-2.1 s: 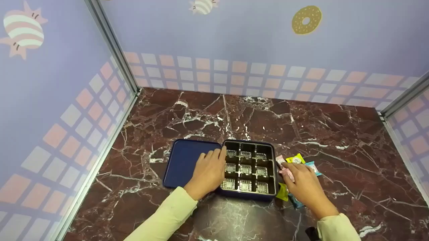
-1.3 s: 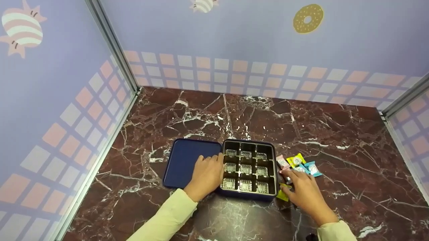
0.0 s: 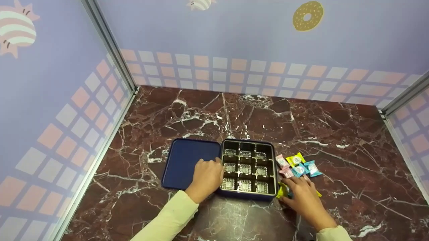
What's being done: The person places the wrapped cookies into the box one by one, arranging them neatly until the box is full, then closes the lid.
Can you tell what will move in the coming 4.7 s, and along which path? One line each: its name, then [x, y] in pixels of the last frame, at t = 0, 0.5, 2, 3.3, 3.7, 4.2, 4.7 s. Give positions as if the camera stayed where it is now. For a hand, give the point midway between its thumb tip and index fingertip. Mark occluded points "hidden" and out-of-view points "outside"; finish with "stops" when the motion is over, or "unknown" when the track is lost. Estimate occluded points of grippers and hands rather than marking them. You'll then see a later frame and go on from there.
yellow wrapped cookie: [282, 191] [282, 191] [282, 191] [286, 185] [286, 181] stops
left hand: [219, 160] [218, 163] [209, 158] stops
right hand: [278, 186] [278, 187] [277, 186] [282, 181] [282, 177] [284, 173] [283, 173]

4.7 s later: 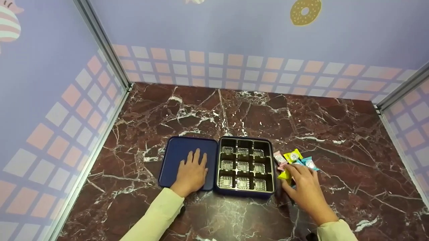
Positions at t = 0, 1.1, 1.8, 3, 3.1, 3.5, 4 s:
yellow wrapped cookie: [285, 175] [281, 175] [276, 176] [269, 178] [268, 178] [266, 180] [262, 183]
right hand: [281, 170] [276, 170] [272, 171] [263, 173] [262, 174] [261, 176] [260, 178]

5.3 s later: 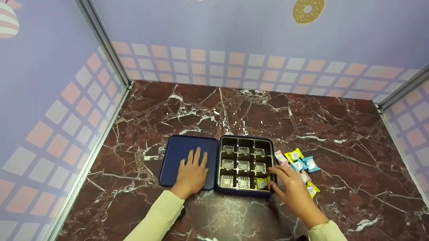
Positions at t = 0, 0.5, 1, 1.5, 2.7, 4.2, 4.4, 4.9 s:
right hand: [267, 172] [270, 172] [273, 173] [278, 176] [289, 179] [299, 185] [300, 186] [303, 189]

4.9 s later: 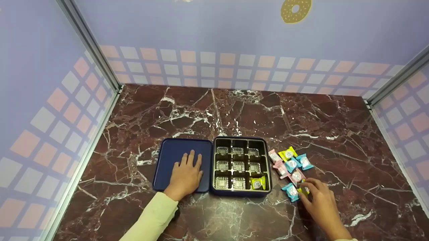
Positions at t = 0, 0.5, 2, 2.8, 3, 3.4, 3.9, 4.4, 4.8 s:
yellow wrapped cookie: [305, 191] [305, 190] [306, 191] [305, 189] [304, 189] [304, 187] [300, 185] [295, 183] [292, 182]
right hand: [297, 187] [297, 188] [301, 188] [301, 185] [300, 185] [299, 184] [296, 181] [293, 179] [291, 177]

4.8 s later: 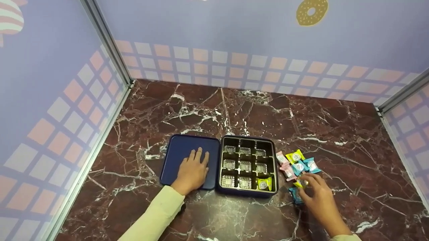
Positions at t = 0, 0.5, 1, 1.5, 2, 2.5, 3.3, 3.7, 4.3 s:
yellow wrapped cookie: [302, 183] [300, 181] [296, 179] [293, 177] [291, 176] [290, 174] [287, 173] [286, 173] [284, 171]
right hand: [298, 180] [295, 177] [292, 175] [290, 174] [288, 172] [286, 171] [284, 170] [282, 170] [280, 168]

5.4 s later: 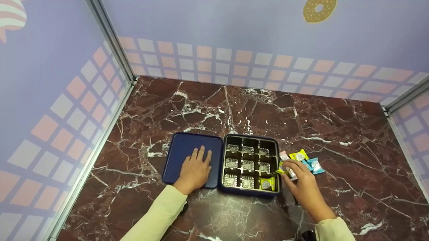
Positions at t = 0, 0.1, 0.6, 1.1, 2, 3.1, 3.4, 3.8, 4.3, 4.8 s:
yellow wrapped cookie: [283, 169] [282, 169] [279, 168] [276, 165] [270, 164] [265, 165] stops
right hand: [280, 167] [279, 167] [276, 165] [272, 164] [265, 161] [263, 161] [264, 160] [267, 158] [271, 158] [274, 158]

